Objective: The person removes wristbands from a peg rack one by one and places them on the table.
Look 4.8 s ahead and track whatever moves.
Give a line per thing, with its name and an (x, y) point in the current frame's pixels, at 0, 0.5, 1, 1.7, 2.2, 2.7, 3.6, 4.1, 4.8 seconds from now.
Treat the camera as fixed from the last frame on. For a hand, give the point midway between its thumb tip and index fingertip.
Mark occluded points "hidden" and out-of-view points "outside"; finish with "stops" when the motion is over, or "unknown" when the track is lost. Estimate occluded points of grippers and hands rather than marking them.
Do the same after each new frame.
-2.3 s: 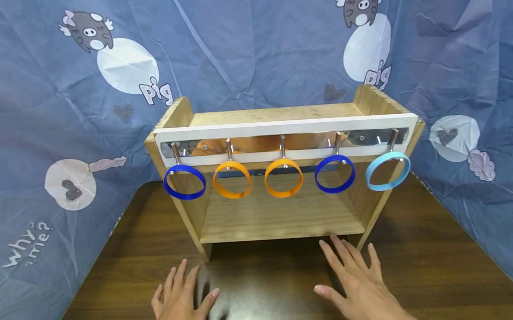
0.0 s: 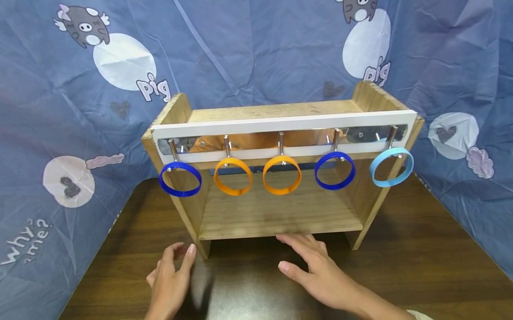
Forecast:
left hand: (189, 239) (191, 230) (192, 228) stops
right hand: (274, 244) (271, 241) (267, 238) (260, 235) (248, 229) (244, 226) (224, 222) (211, 216) (199, 206)

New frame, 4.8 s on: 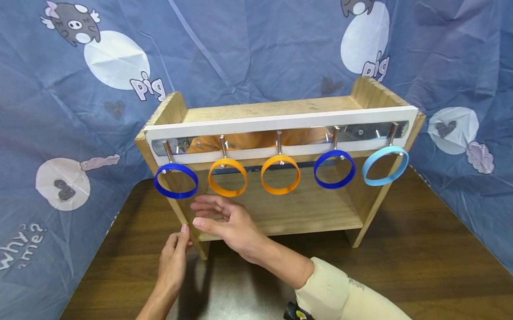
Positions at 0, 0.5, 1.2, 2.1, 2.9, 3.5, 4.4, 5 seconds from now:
dark blue wristband: (176, 181) (176, 181) (177, 183) (172, 185) (161, 207) (176, 228) (197, 251) (206, 263)
right hand: (196, 207) (187, 201) (186, 194) (182, 195) (175, 212) (191, 227) (211, 247) (218, 256)

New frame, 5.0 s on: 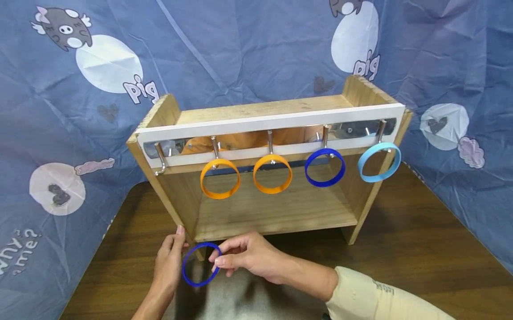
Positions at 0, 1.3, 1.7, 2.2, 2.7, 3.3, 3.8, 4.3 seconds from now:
dark blue wristband: (202, 264) (218, 285) (227, 290) (235, 290) stops
right hand: (213, 256) (227, 276) (235, 281) (240, 280) (242, 282) (244, 279) (243, 271) (243, 269)

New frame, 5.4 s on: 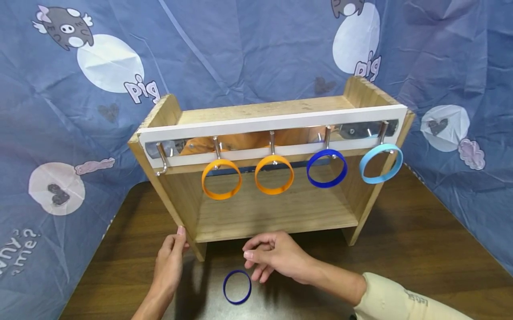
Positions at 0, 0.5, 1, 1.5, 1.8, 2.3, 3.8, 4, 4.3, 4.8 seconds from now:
orange wristband: (221, 180) (221, 180) (221, 180) (221, 180) (221, 180) (221, 180) (213, 187) (211, 190) (206, 211) (214, 230)
right hand: (242, 249) (241, 236) (239, 225) (234, 216) (229, 208) (226, 196) (219, 192) (218, 194) (214, 211) (223, 227)

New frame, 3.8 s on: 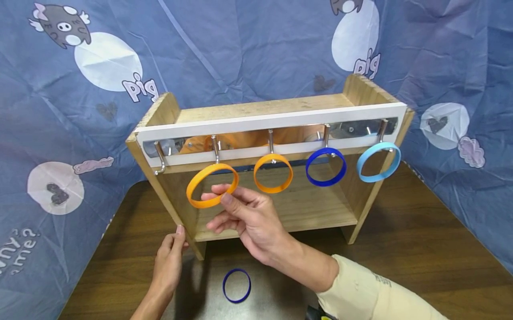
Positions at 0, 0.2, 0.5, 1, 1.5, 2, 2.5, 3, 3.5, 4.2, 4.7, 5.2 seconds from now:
orange wristband: (212, 186) (210, 189) (206, 210) (214, 229) (225, 235) (240, 240) (248, 255) (255, 262) (264, 268) (268, 272) stops
right hand: (217, 191) (217, 193) (213, 210) (222, 226) (233, 230) (246, 232) (254, 247) (259, 253) (267, 261) (270, 263) stops

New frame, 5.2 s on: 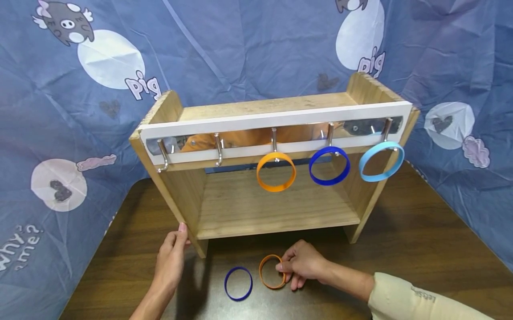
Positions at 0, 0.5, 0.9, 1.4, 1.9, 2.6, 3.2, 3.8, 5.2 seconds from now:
right hand: (274, 264) (274, 259) (275, 257) (276, 257) (277, 253) (275, 251) (274, 229) (276, 208) (274, 181)

